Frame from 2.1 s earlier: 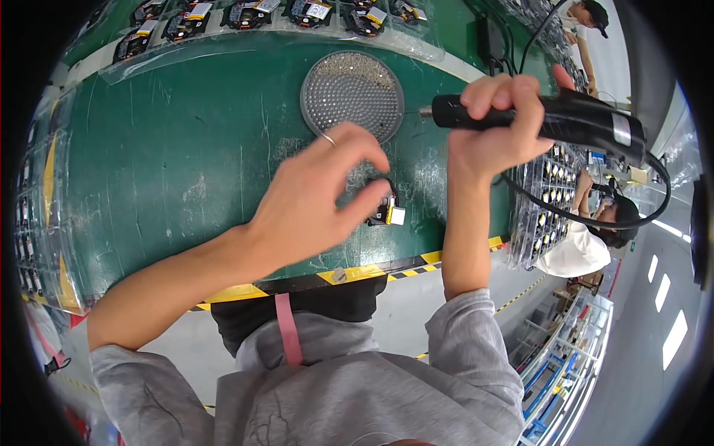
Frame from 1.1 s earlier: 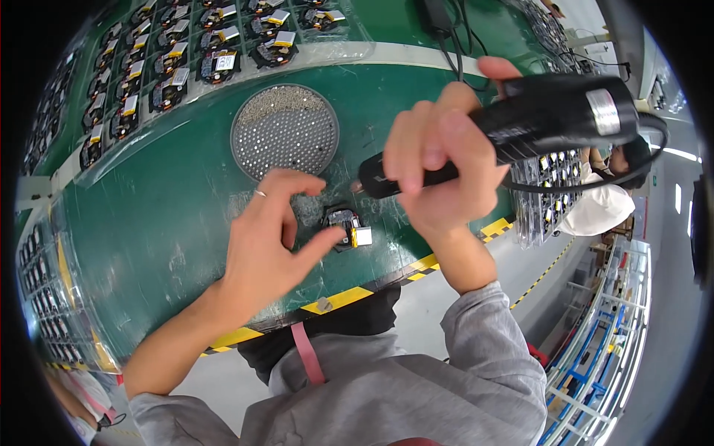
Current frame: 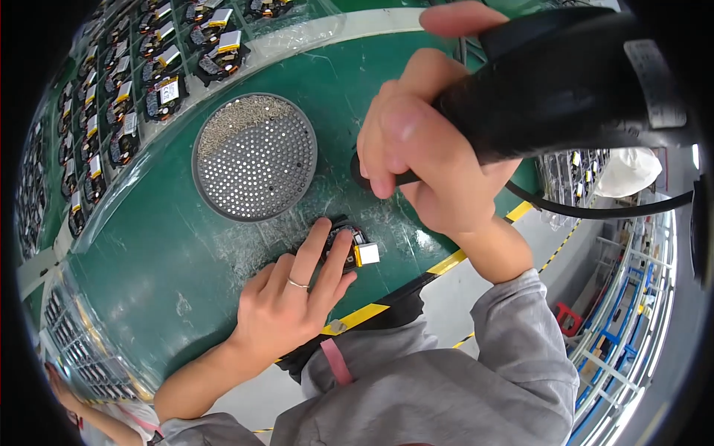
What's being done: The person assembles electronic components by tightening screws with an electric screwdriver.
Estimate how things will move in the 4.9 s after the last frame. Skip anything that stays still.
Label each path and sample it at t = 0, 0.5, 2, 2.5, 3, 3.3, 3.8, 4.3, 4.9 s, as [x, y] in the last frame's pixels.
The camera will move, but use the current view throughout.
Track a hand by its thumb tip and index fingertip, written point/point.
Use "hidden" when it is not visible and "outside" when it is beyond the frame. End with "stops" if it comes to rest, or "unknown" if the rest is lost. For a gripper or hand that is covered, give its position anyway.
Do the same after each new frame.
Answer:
black electric screwdriver: [524, 106] [534, 163] [351, 308] [419, 246] [480, 55] [484, 53] [426, 232] [425, 235] [334, 304]
round black electronic module: [347, 245] [338, 235] [345, 228] [349, 230] [345, 231] [326, 236] [326, 236] [321, 235] [329, 238]
left hand: [339, 271]/[341, 235] [336, 263]/[329, 227] [334, 267]/[329, 227] [337, 263]/[334, 227] [337, 261]/[331, 208] [315, 249]/[300, 212] [307, 240]/[296, 227] [318, 254]/[306, 230] [326, 270]/[314, 216]
right hand: [402, 105]/outside [425, 178]/[485, 11] [336, 322]/[352, 295] [368, 271]/[397, 136] [383, 37]/outside [392, 32]/outside [417, 214]/outside [424, 230]/outside [331, 292]/[285, 120]

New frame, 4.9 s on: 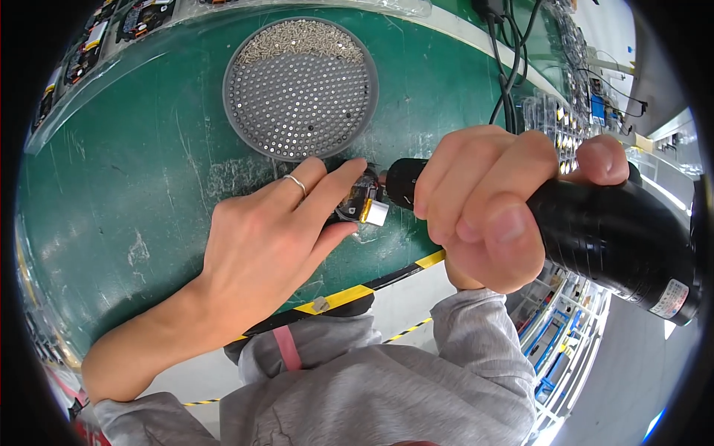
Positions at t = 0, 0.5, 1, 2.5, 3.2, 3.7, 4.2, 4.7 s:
black electric screwdriver: [558, 223] [502, 229] [569, 180] [581, 183] [587, 193] [592, 212] [573, 205] [558, 204]
round black electronic module: [360, 196] [352, 196] [370, 190] [374, 189] [371, 187] [369, 189] [372, 186] [375, 189]
left hand: [340, 230]/[358, 168] [336, 225]/[349, 166] [354, 224]/[359, 160] [348, 192]/[347, 183] [349, 202]/[343, 195] [345, 210]/[339, 204] [361, 219]/[362, 164] [359, 224]/[364, 171]
right hand: [500, 227]/[627, 131] [470, 225]/[543, 128] [510, 159]/[570, 64] [576, 186]/[649, 89] [554, 197]/[637, 86] [507, 232]/[594, 145] [527, 202]/[632, 123] [513, 206]/[628, 122]

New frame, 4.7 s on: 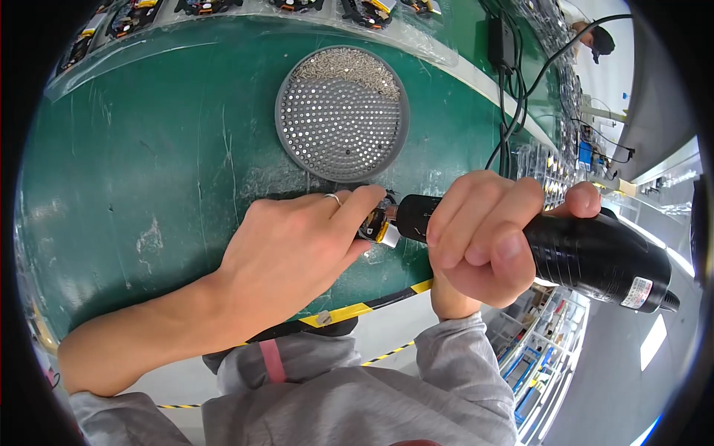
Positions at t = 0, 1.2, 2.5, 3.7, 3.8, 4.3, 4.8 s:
black electric screwdriver: [541, 243] [560, 237] [561, 251] [510, 242] [513, 251] [509, 334] [480, 312]
left hand: [357, 248]/[370, 200] [358, 234]/[365, 223] [352, 250]/[375, 188] [356, 236]/[381, 192] [356, 236]/[380, 191] [357, 249]/[368, 194] [345, 250]/[382, 192]
right hand: [505, 243]/[603, 183] [548, 245]/[610, 164] [507, 258]/[604, 202] [496, 216]/[516, 199] [503, 228]/[554, 178] [423, 338]/[546, 341] [420, 328]/[548, 340]

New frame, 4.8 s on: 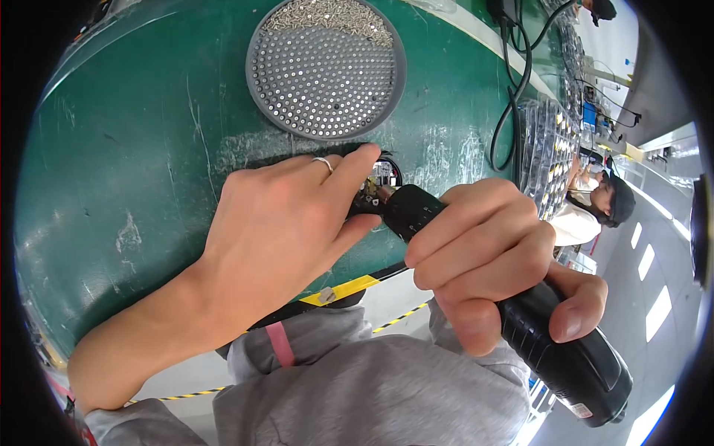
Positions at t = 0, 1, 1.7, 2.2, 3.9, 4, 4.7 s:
black electric screwdriver: [519, 307] [600, 164] [547, 73] [546, 62] [492, 16] stops
round black electronic module: [377, 184] [368, 181] hidden hidden [136, 193] stops
left hand: [346, 220]/[383, 151] [350, 216]/[373, 149] outside outside unknown
right hand: [435, 311]/[589, 334] [580, 149]/[621, 94] [493, 60]/[531, 37] [494, 56]/[536, 33] outside outside outside

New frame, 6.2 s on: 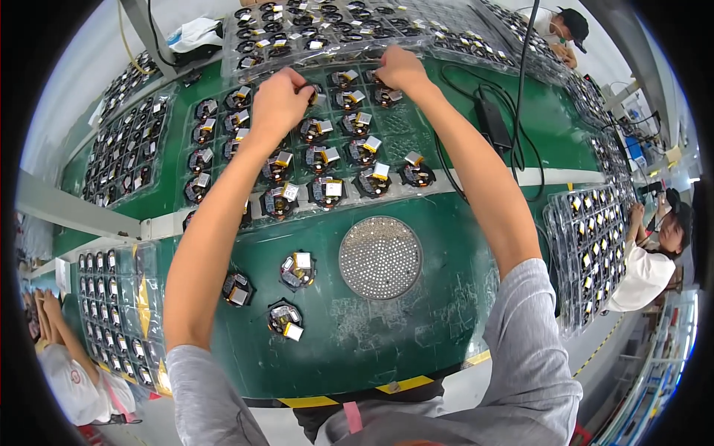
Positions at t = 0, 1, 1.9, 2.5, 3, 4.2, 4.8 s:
round black electronic module: [309, 94] [202, 297] stops
round black electronic module: [382, 77] [350, 74] [298, 242] [278, 253] [264, 261] stops
round black electronic module: hidden hidden [291, 230] [261, 319] [248, 348] stops
round black electronic module: hidden hidden [317, 122] [213, 332] hidden hidden hidden
round black electronic module: hidden hidden hidden [314, 168] [314, 168] [321, 182] [325, 174]
round black electronic module: hidden hidden hidden [344, 102] [344, 102] [342, 94] [359, 116]
left hand: [309, 88]/[295, 84] [266, 170]/[261, 169] [311, 117]/[297, 101] [208, 331]/[201, 324] [272, 195]/[270, 189] [320, 175]/[310, 162] [313, 179]/[313, 164]
right hand: [376, 72]/[386, 61] [343, 73]/[351, 62] [298, 236]/[286, 208] [265, 310]/[256, 289] [369, 90]/[372, 88] [335, 96]/[342, 86] [343, 128]/[351, 112]

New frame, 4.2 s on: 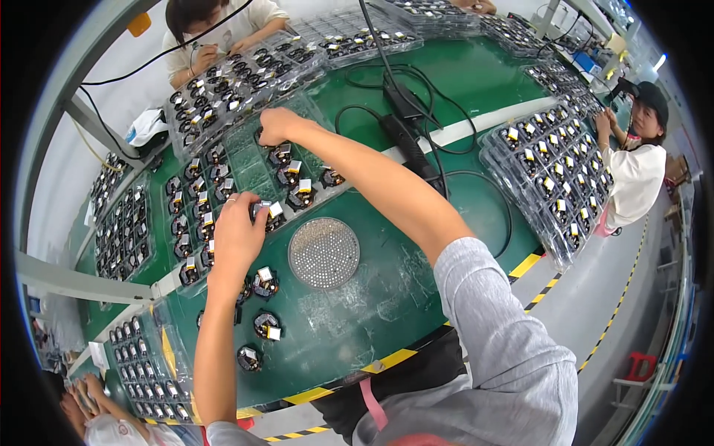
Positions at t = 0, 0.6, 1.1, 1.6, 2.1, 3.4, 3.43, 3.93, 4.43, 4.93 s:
round black electronic module: [263, 212] [269, 205] [212, 365] [214, 373] stops
round black electronic module: [271, 219] [279, 210] [209, 358] [204, 363] [264, 376] hidden hidden hidden [251, 377] [251, 377]
round black electronic module: [266, 136] [282, 148] [256, 191] [260, 365] stops
round black electronic module: hidden hidden [236, 199] [243, 387] [265, 364] stops
round black electronic module: hidden hidden [254, 162] [276, 328] [318, 349] [302, 349] stops
round black electronic module: [290, 173] [290, 173] [290, 173] [290, 173] [290, 173] [272, 174] [270, 172] [278, 192] [184, 262] [168, 308]
round black electronic module: [300, 195] [300, 195] [300, 195] [300, 195] [300, 195] [300, 195] [300, 195] [296, 203] [190, 270] [174, 314]
left hand: [262, 207]/[252, 200] [262, 212]/[257, 201] [205, 366]/[196, 353] [200, 369]/[191, 358] [253, 382]/[239, 368] [268, 171]/[261, 171] [265, 173]/[259, 172] [278, 195]/[271, 185] [182, 265]/[174, 256] [166, 314]/[162, 309]
right hand: [264, 139]/[269, 128] [276, 162]/[282, 147] [242, 183]/[257, 174] [285, 345]/[271, 320] [333, 341]/[311, 329] [333, 186]/[334, 180] [332, 187]/[333, 180] [326, 188]/[330, 178] [344, 185]/[344, 177] [340, 182]/[339, 175]

